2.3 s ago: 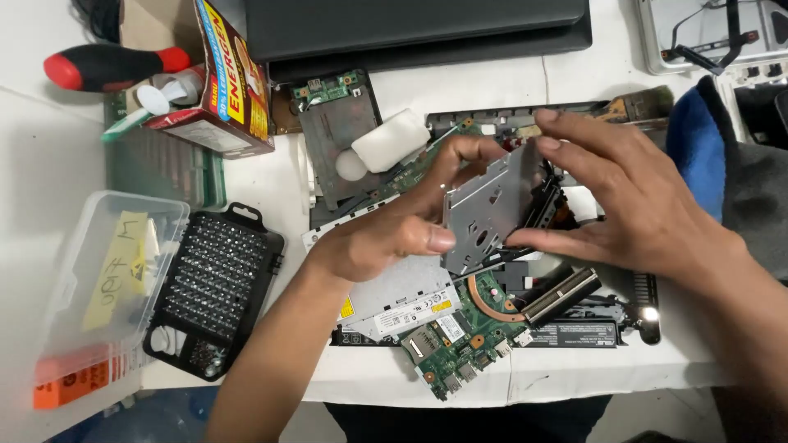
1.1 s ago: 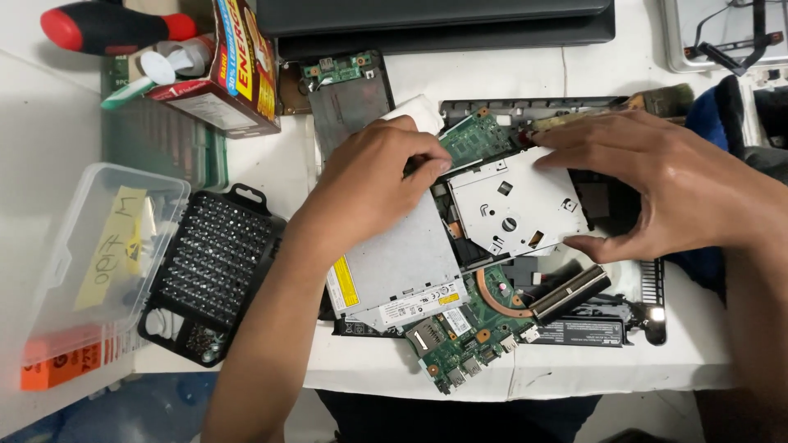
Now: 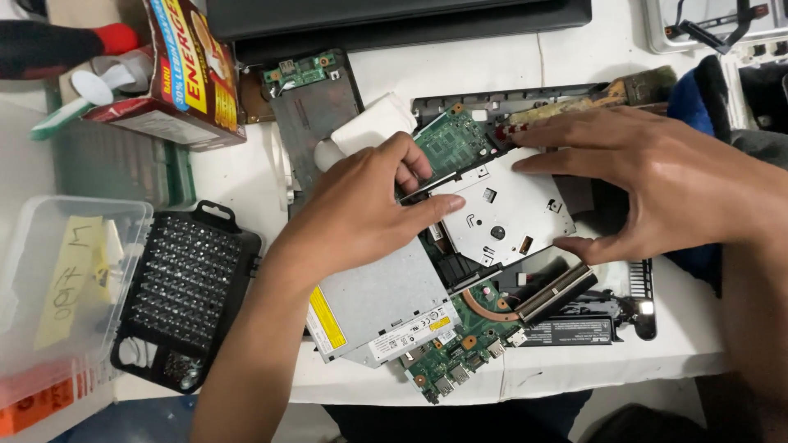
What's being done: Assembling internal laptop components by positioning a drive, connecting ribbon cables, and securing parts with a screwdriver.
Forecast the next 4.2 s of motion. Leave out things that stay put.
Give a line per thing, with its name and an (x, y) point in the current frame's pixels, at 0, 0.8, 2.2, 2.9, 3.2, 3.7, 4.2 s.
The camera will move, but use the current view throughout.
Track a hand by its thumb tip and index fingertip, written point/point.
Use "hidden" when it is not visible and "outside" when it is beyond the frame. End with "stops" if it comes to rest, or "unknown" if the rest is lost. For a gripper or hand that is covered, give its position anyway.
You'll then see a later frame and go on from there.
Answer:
silver metal cover plate: (505, 209) (512, 199) (497, 173) (468, 113) (425, 81) (472, 107) (382, 104)
silver and black optical drive: (433, 262) (430, 261) (420, 261) (415, 259) stops
left hand: (460, 202)/(423, 186) (472, 213)/(414, 202) (475, 213)/(458, 191) (433, 134)/(441, 121) (412, 110)/(387, 141) (428, 127)/(425, 132) (344, 105)/(340, 70)
right hand: (564, 247)/(517, 165) (556, 222)/(559, 98) (544, 217)/(510, 160) (517, 228)/(496, 158) (519, 211)/(509, 162) (511, 206)/(499, 146) (516, 211)/(505, 164)

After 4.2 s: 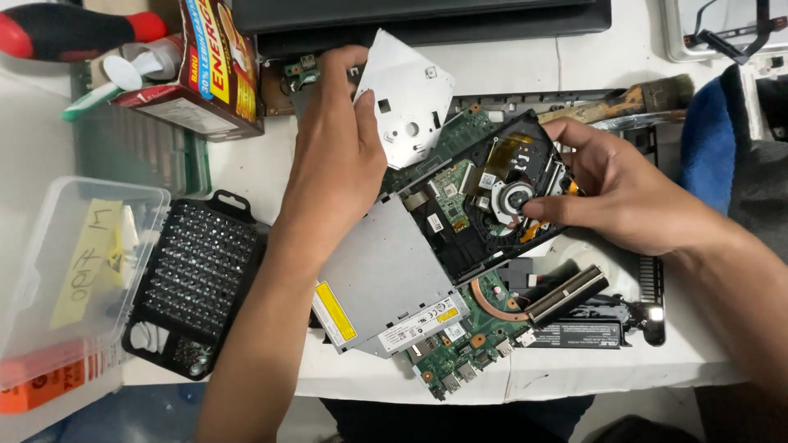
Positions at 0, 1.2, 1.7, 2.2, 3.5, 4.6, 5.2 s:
silver metal cover plate: (404, 98) (383, 98) stops
silver and black optical drive: (433, 249) (437, 265) (440, 259) (439, 253) (436, 248) (439, 246) (443, 251)
small round spindle motor: (516, 199) (521, 196) (538, 197) (607, 118) hidden (612, 154) (581, 172)
left hand: (367, 98)/(365, 63) (492, 231)/(475, 180) (483, 217)/(468, 174) (479, 209)/(464, 170) (475, 182)/(460, 171) (483, 198)/(460, 175) (490, 223)/(453, 182)
right hand: (531, 210)/(521, 163) (537, 205)/(512, 126) (541, 203)/(527, 194) (616, 127)/(624, 115) (577, 213)/(511, 193) (603, 175)/(543, 153) (593, 155)/(587, 132)

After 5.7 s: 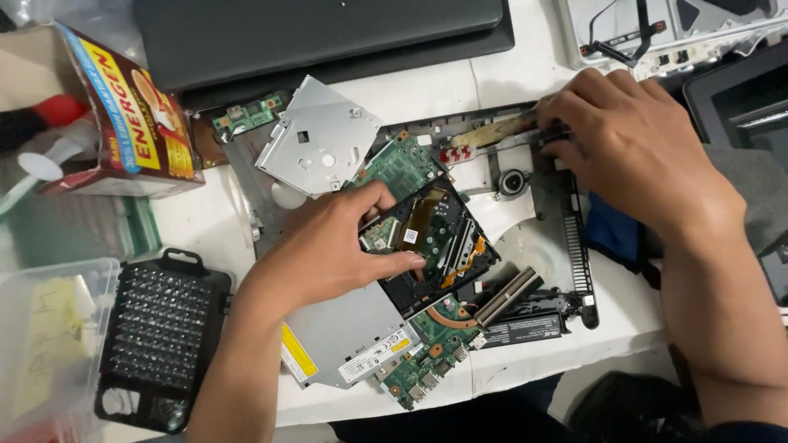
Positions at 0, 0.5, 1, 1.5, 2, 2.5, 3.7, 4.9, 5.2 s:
silver and black optical drive: (387, 285) (387, 288) (386, 293) (389, 300) (385, 296) (390, 296) (391, 302) stops
blue and gray cloth: (653, 219) (653, 219) (655, 166) (487, 228) (514, 226) (525, 245) (562, 221) stops
wooden-handled paintbrush: (523, 123) (523, 123) (523, 123) (523, 123) (523, 123) (523, 123) (523, 123) (509, 134) (536, 66)
left hand: (421, 262)/(390, 215) (424, 269)/(391, 221) (420, 250)/(397, 222) (422, 253)/(412, 237) (420, 255)/(406, 237) (421, 258)/(408, 246) (412, 289)/(406, 237) (414, 288)/(407, 213) (415, 287)/(409, 218)
right hand: (560, 149)/(555, 117) (544, 150)/(545, 98) (642, 122)/(642, 116) (465, 246)/(449, 183) (502, 191)/(490, 178) (484, 247)/(465, 227) (470, 228)/(441, 207) (538, 142)/(520, 111) (562, 86)/(562, 69)

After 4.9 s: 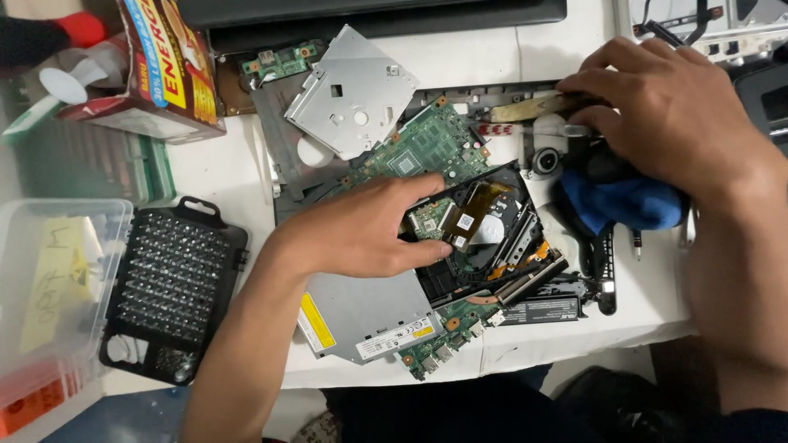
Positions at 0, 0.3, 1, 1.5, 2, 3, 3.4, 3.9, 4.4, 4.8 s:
silver and black optical drive: (416, 271) (416, 270) (399, 272) (396, 275) (400, 273) (418, 263) (417, 262) stops
wooden-handled paintbrush: (557, 103) (601, 28) (473, 274) (488, 277) (527, 188) (560, 77) stops
left hand: (446, 253)/(439, 179) (448, 252)/(441, 183) (430, 239)/(416, 243) (430, 239)/(413, 242) (431, 233)/(409, 235) (446, 235)/(437, 183) (447, 236)/(438, 190) (449, 239)/(439, 197) (444, 195)/(440, 191) (384, 117)/(335, 66)
right hand: (580, 116)/(566, 82) (618, 57)/(623, 37) (458, 291)/(451, 266) (474, 302)/(464, 272) (544, 187)/(532, 206) (496, 219)/(494, 165) (499, 224)/(515, 187) (519, 292)/(489, 257) (504, 228)/(488, 180) (486, 240)/(476, 193)

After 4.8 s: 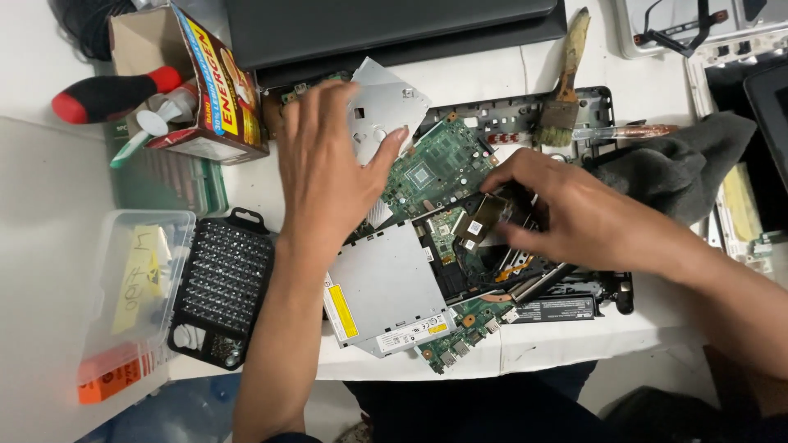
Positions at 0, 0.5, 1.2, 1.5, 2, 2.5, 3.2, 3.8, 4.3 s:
silver metal cover plate: (384, 111) (381, 111) (367, 151) stops
small round spindle motor: (553, 165) (553, 165) (553, 165) (555, 169) (578, 170) (506, 235) (494, 243) (493, 253) (489, 252)
blue and gray cloth: (677, 166) (677, 166) (662, 211) (587, 182) stops
left hand: (400, 131)/(357, 90) (409, 149)/(349, 81) (458, 214)/(446, 171) (461, 253)/(447, 202) (463, 248)/(446, 203) (476, 242)/(441, 198) (475, 228)/(437, 198) stops
right hand: (497, 238)/(487, 195) (506, 215)/(486, 180) (569, 150)/(544, 134) (582, 184)/(573, 160) (580, 176)/(574, 165) (526, 245)/(496, 216) (512, 247)/(492, 230) (516, 258)/(493, 255) (514, 266)/(489, 254)

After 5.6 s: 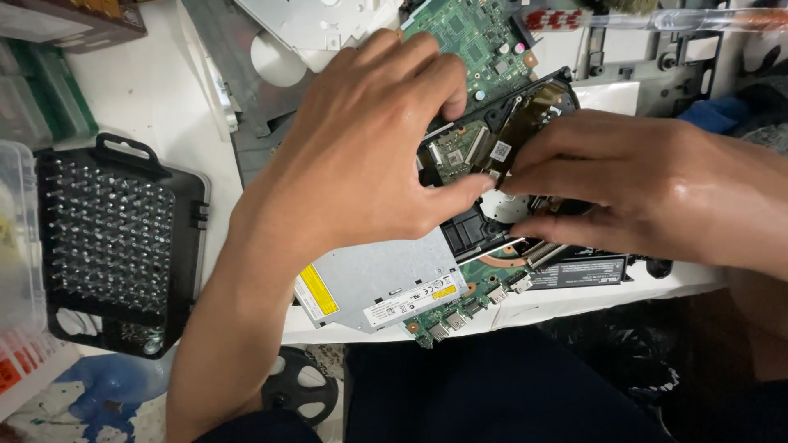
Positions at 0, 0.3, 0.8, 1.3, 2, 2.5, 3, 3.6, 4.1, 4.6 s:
left hand: (484, 176)/(441, 123) (488, 192)/(442, 122) (484, 191)/(441, 124) (481, 169)/(441, 124) (492, 195)/(445, 124) (490, 195)/(445, 127) (497, 212)/(444, 129) (492, 214)/(445, 128) (495, 215)/(445, 136) (502, 186)/(447, 143)
right hand: (536, 242)/(512, 189) (524, 242)/(516, 184) (538, 244)/(509, 184) (539, 236)/(508, 182) (564, 257)/(525, 187) (562, 250)/(528, 191) (561, 244)/(527, 211) (565, 251)/(522, 220) (569, 246)/(526, 208) (571, 257)/(515, 111)

